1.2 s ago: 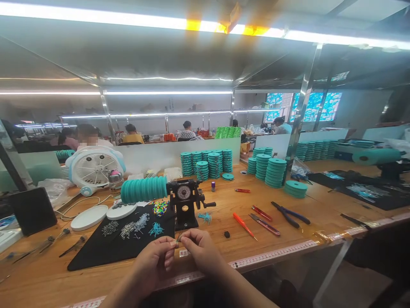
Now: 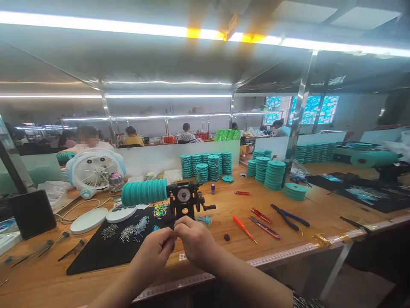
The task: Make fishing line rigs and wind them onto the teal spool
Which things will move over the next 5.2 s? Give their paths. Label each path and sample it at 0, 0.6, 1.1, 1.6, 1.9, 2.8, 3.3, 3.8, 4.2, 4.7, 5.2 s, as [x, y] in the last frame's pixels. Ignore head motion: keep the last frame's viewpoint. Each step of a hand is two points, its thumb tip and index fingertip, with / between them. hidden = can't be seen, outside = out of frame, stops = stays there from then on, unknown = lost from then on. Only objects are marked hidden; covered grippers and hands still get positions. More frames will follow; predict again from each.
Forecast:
thin fishing line rig with small green bead: [176, 234] [181, 220] [180, 233] [180, 235] [180, 232] [178, 237] stops
left hand: [175, 235]/[172, 251] [174, 236]/[185, 232] [180, 228]/[179, 239] [181, 235]/[180, 246] [180, 238]/[182, 249] [183, 240]/[179, 252] [181, 242]/[182, 249] [182, 244]/[180, 253] stops
right hand: [182, 235]/[176, 241] [181, 223]/[180, 224] [185, 237]/[188, 239] [183, 249]/[181, 258] [185, 232]/[180, 236] [185, 240]/[181, 244] [183, 231]/[181, 233] [183, 234]/[182, 237] [183, 234]/[180, 236] [183, 237]/[181, 241] [188, 239]/[182, 239]

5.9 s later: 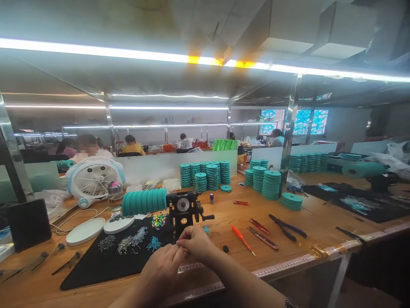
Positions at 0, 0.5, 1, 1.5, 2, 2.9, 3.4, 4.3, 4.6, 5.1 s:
thin fishing line rig with small green bead: [177, 245] [175, 251] [177, 245] [175, 251] [178, 245] [177, 248] [183, 254] [186, 256] [189, 257] [189, 262]
left hand: [180, 261]/[186, 262] [183, 255]/[176, 267] [181, 263]/[187, 264] [184, 253]/[177, 269] [183, 261]/[188, 262] [176, 264]/[186, 262] [182, 257]/[178, 267] [189, 257]/[184, 260] [192, 256]/[189, 259] [192, 262]/[191, 270]
right hand: [179, 244]/[179, 246] [186, 267]/[178, 265] [179, 246]/[178, 249] [184, 260]/[180, 264] [180, 245]/[181, 245] [180, 246]/[179, 248] [194, 238]/[193, 243] [189, 262]/[194, 265] [186, 275]/[189, 281] [192, 286]/[197, 288]

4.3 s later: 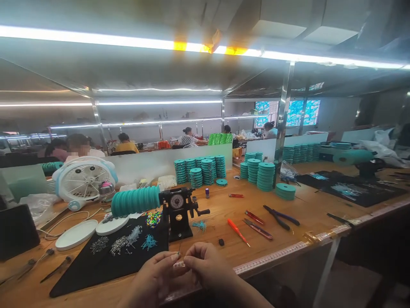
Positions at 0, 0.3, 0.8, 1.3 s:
thin fishing line rig with small green bead: [179, 255] [182, 255] [182, 260] [179, 265]
left hand: [182, 256]/[177, 259] [185, 254]/[183, 257] [185, 260]/[184, 269] [181, 263]/[180, 270]
right hand: [183, 261]/[188, 263] [179, 274]/[182, 280] [185, 285]/[191, 286] [185, 289]/[184, 284]

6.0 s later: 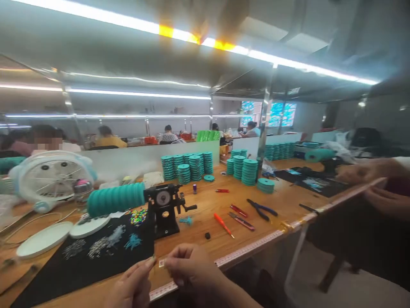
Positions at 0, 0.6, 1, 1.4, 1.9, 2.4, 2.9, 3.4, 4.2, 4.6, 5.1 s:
thin fishing line rig with small green bead: [155, 258] [139, 251] [138, 252] [140, 253] [137, 254] [145, 272] [138, 261] [135, 259] [133, 262] stops
right hand: [161, 264]/[170, 268] [140, 249]/[147, 254] [141, 251]/[145, 257] [141, 255]/[146, 260] [143, 256]/[150, 259] [146, 281]/[156, 284] [139, 254]/[145, 262] [134, 255]/[141, 264] [132, 257]/[139, 266] [131, 260]/[139, 267] [135, 262]/[139, 274]

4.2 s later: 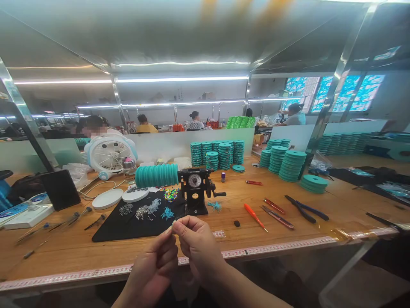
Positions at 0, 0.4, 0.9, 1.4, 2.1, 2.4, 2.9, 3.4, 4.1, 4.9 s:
thin fishing line rig with small green bead: [172, 226] [172, 226] [173, 226] [177, 231] [181, 257] [185, 266] [187, 275] [185, 281] [183, 273] [180, 270]
left hand: [169, 229]/[161, 244] [169, 229]/[161, 243] [172, 228]/[169, 235] [181, 233]/[181, 235] [186, 260]/[185, 269] [189, 269]/[188, 277] [188, 277]/[191, 293] [183, 284]/[188, 293] [183, 270]/[182, 289] [180, 270]/[177, 280]
right hand: [174, 221]/[178, 230] [173, 223]/[177, 231] [176, 226]/[177, 236] [180, 234]/[181, 242] [180, 277]/[184, 275] [182, 284]/[186, 286] [185, 287]/[200, 286] [188, 299]/[200, 287] [187, 276]/[186, 278] [188, 276]/[183, 267]

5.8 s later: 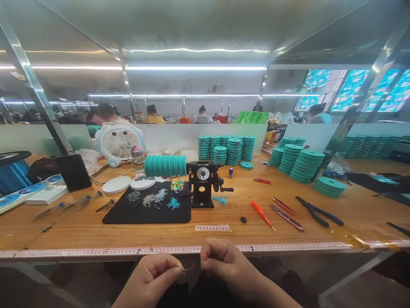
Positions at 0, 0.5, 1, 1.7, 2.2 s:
right hand: [200, 265]/[207, 269] [191, 284]/[183, 280] [190, 277]/[188, 283] [186, 280]/[183, 287] [183, 276]/[182, 285]

